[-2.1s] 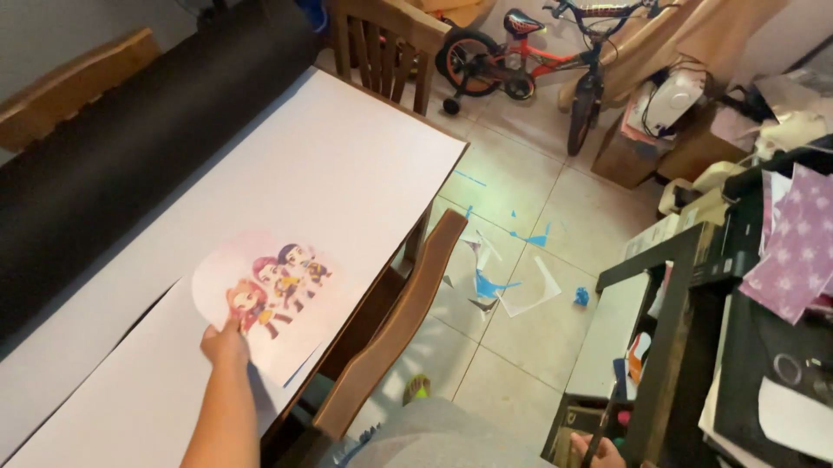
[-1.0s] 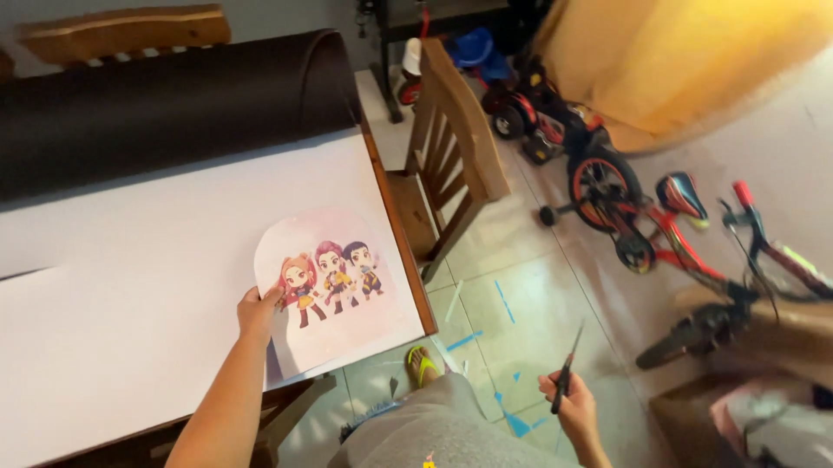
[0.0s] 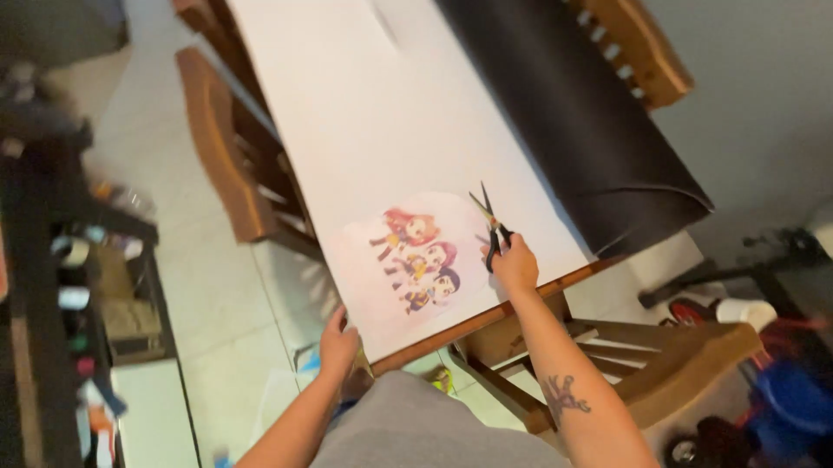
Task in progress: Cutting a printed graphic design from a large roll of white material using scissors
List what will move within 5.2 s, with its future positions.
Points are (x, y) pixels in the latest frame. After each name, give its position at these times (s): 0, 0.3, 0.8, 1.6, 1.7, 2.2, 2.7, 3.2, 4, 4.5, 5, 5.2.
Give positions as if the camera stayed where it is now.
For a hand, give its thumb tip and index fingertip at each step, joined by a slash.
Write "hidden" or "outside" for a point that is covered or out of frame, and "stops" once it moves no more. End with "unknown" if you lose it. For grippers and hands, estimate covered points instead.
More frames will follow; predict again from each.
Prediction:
black-handled scissors: (493, 226) (488, 227) (500, 229) (500, 229) (499, 230) (498, 231) (504, 230) (501, 231) (513, 231) (563, 314) (556, 317) (548, 308)
left hand: (353, 331)/(344, 305) (360, 327)/(352, 310) (366, 309)/(359, 315) (365, 314)/(360, 319) (366, 314)/(360, 319) (365, 316)/(355, 315) (362, 310)/(345, 288) (363, 310)/(348, 287) (361, 308)/(338, 286) (464, 296)/(466, 270) (484, 273)/(492, 260) (486, 273)/(496, 258)
right hand: (483, 250)/(503, 250) (480, 257)/(498, 249) (493, 256)/(502, 254) (499, 258)/(502, 263) (499, 258)/(501, 263) (500, 259)/(502, 262) (498, 258)/(504, 260) (493, 260)/(502, 263) (499, 256)/(516, 266) (551, 322)/(565, 353) (539, 324)/(554, 351) (531, 320)/(548, 345)

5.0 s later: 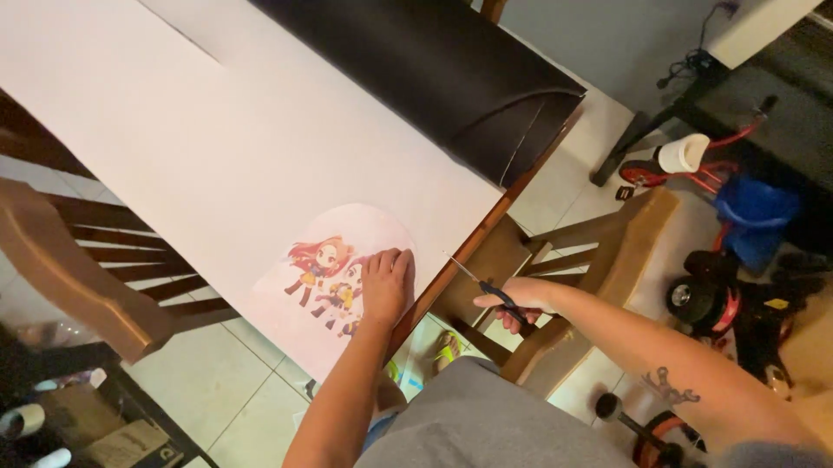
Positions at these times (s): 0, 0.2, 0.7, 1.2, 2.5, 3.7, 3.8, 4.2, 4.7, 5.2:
black-handled scissors: (487, 286) (477, 278) (468, 275) (467, 272) (468, 271) (452, 259) (450, 258) (444, 253) (435, 247) (426, 240)
right hand: (471, 303)/(499, 318) (464, 301)/(493, 312) (465, 300)/(485, 312) (466, 297)/(487, 308) (469, 298)/(495, 303) (460, 283)/(472, 292) (457, 282)/(471, 291) (446, 279)/(465, 285) (426, 270)/(455, 275) (433, 263)/(443, 273)

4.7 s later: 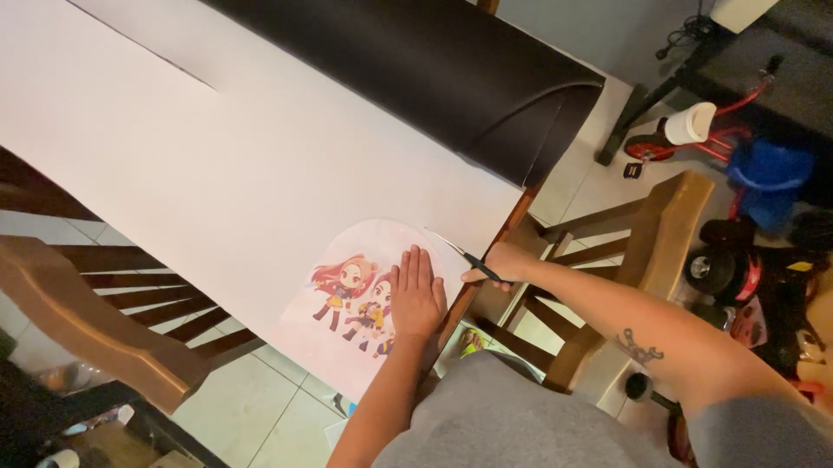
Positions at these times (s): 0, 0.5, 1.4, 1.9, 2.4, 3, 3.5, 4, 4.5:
black-handled scissors: (467, 256) (457, 250) (447, 244) (441, 242) (437, 241) (430, 235) (426, 232) (419, 228) (412, 222)
right hand: (460, 281)/(490, 283) (467, 273)/(478, 282) (459, 266)/(467, 277) (455, 262)/(463, 273) (455, 263)/(461, 277) (444, 253)/(452, 266) (439, 252)/(450, 264) (435, 246)/(441, 258) (424, 243)/(434, 253)

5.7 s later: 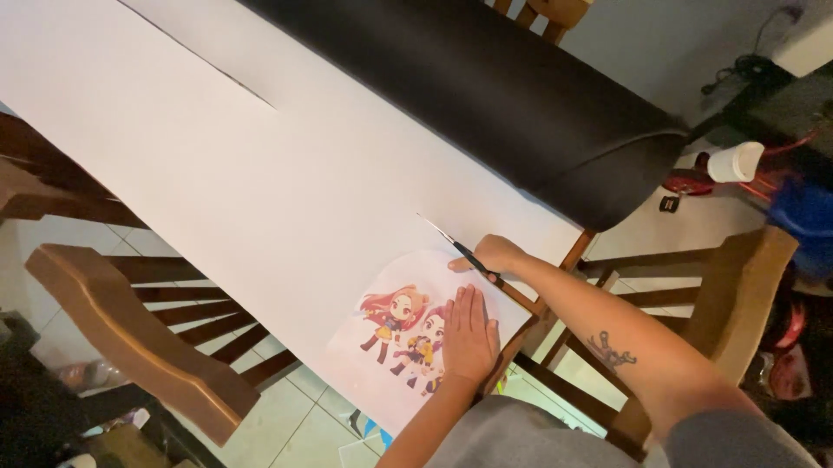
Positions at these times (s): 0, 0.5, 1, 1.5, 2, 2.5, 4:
black-handled scissors: (458, 246) (444, 240) (445, 235) (454, 231) (447, 224) (444, 223) (424, 202)
left hand: (494, 321)/(479, 292) (491, 321)/(474, 292) (496, 322)/(475, 293) (450, 277)/(431, 254) (400, 245)/(357, 222) stops
right hand: (464, 271)/(480, 279) (437, 265)/(470, 268) (436, 259)/(469, 264) (456, 249)/(473, 262) (443, 247)/(469, 257) (446, 245)/(465, 254) (439, 217)/(443, 233)

